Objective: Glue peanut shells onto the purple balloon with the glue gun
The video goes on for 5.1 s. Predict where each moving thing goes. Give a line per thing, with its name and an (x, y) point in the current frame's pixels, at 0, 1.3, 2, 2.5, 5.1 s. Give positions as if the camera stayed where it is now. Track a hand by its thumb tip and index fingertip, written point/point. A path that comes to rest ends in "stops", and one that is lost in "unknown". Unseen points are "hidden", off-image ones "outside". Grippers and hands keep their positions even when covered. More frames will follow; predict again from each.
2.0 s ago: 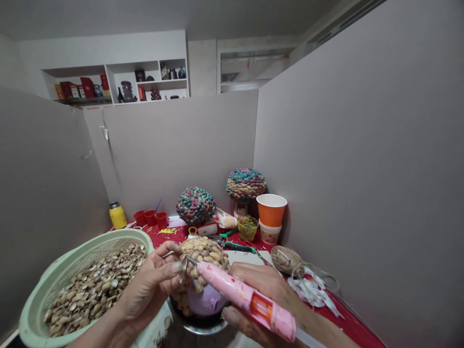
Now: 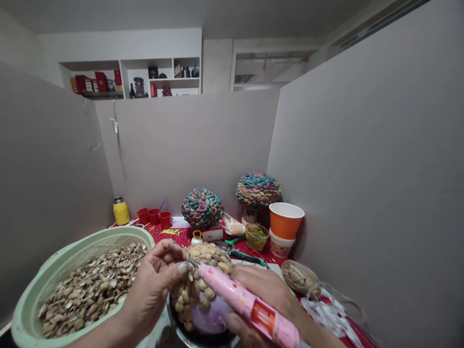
peanut shell half: (190, 268) (191, 268) (189, 266) (188, 265) (183, 257)
left hand: (187, 264)/(178, 252) (189, 266)/(180, 254) (186, 266)/(178, 252) (185, 264)/(176, 250) (180, 258)/(170, 246)
right hand: (227, 313)/(237, 309) (222, 303)/(239, 306) (225, 305)/(230, 301) (225, 304)/(232, 303) unknown

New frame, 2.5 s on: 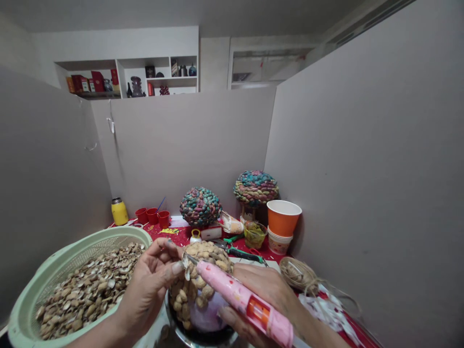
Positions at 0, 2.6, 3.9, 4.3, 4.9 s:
pink hot glue gun: (244, 302) hidden (247, 315) (248, 312) (252, 311)
peanut shell half: (186, 264) (181, 256) (179, 253) (181, 257) (185, 265)
left hand: (182, 263)/(174, 250) (177, 258)/(168, 245) (175, 255)/(166, 244) (179, 260)/(171, 249) (182, 268)/(174, 251)

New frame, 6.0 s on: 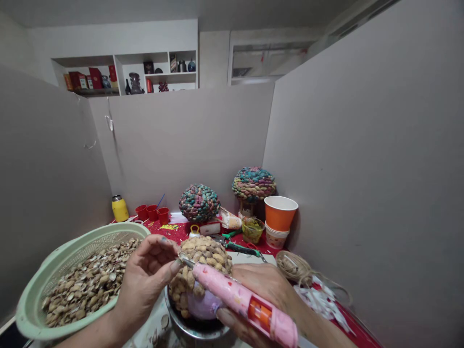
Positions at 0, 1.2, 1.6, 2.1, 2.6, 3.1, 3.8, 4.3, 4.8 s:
pink hot glue gun: hidden (243, 300) (251, 296) (260, 263) (264, 297) (252, 304) stops
peanut shell half: (183, 258) (176, 251) (170, 247) (171, 259) (189, 257) (200, 254) hidden hidden hidden
left hand: (178, 262)/(169, 249) (169, 254)/(159, 242) (164, 249)/(154, 239) (167, 260)/(158, 248) (190, 264)/(186, 250) (197, 260)/(200, 257) (196, 266)/(211, 266) (190, 242)/(199, 232) (197, 248)/(204, 239)

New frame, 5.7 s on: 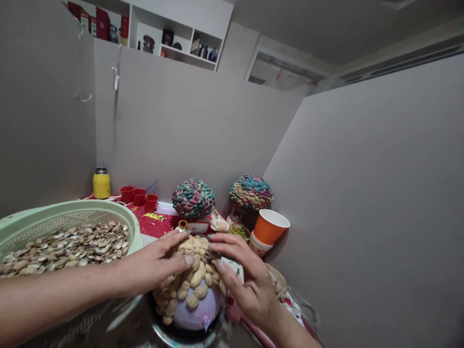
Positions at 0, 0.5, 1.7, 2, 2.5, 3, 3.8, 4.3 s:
left hand: (194, 255)/(188, 232) (188, 272)/(192, 236) (195, 278)/(199, 240) (195, 279)/(199, 241) (197, 281)/(200, 242) (196, 279)/(193, 239) (205, 267)/(198, 236) (204, 267)/(197, 236)
right hand: (220, 268)/(210, 255) (200, 264)/(192, 238) (203, 263)/(194, 246) (204, 264)/(194, 247) (206, 261)/(194, 245) (209, 255)/(196, 245) stops

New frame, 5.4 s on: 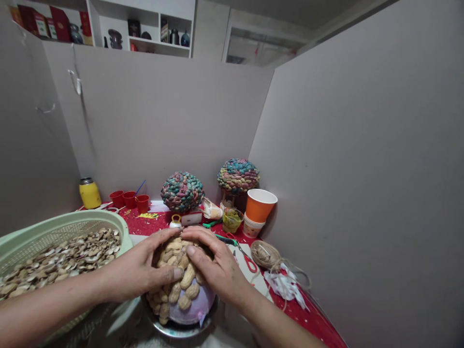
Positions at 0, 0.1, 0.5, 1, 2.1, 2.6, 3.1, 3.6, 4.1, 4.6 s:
purple balloon covered in peanut shells: (181, 281) (181, 281) (181, 281) (181, 281) (181, 281) (181, 274) (184, 267) (181, 275) stops
left hand: (186, 272)/(184, 231) (185, 273)/(184, 230) (184, 261)/(183, 231) (185, 261)/(182, 232) (183, 265)/(182, 231) (159, 247)/(150, 227) (167, 240)/(167, 226) (165, 260)/(162, 235) (168, 265)/(163, 237) (170, 265)/(166, 237)
right hand: (190, 247)/(181, 241) (188, 249)/(181, 242) (188, 252)/(180, 240) (189, 251)/(181, 240) (193, 243)/(185, 233) (196, 233)/(188, 227) (200, 231)/(191, 224) (193, 242)/(189, 231) stops

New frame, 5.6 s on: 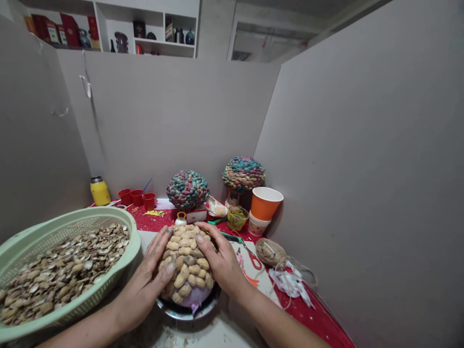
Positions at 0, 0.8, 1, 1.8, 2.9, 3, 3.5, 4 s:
pink hot glue gun: (240, 269) (240, 269) (240, 269) (240, 269) (298, 282) (300, 275) (269, 270) (270, 275)
left hand: (171, 261)/(170, 232) (168, 246)/(163, 221) (170, 246)/(169, 227) (154, 246)/(156, 232) (154, 247)/(158, 233) (152, 249)/(157, 232) (128, 239)/(124, 215) (140, 322)/(146, 323)
right hand: (199, 237)/(195, 228) (205, 224)/(200, 224) (203, 224)/(198, 227) (246, 286)/(243, 274) (276, 276)/(275, 281) (275, 270)/(276, 276) (247, 267)/(252, 273) (245, 271)/(247, 283)

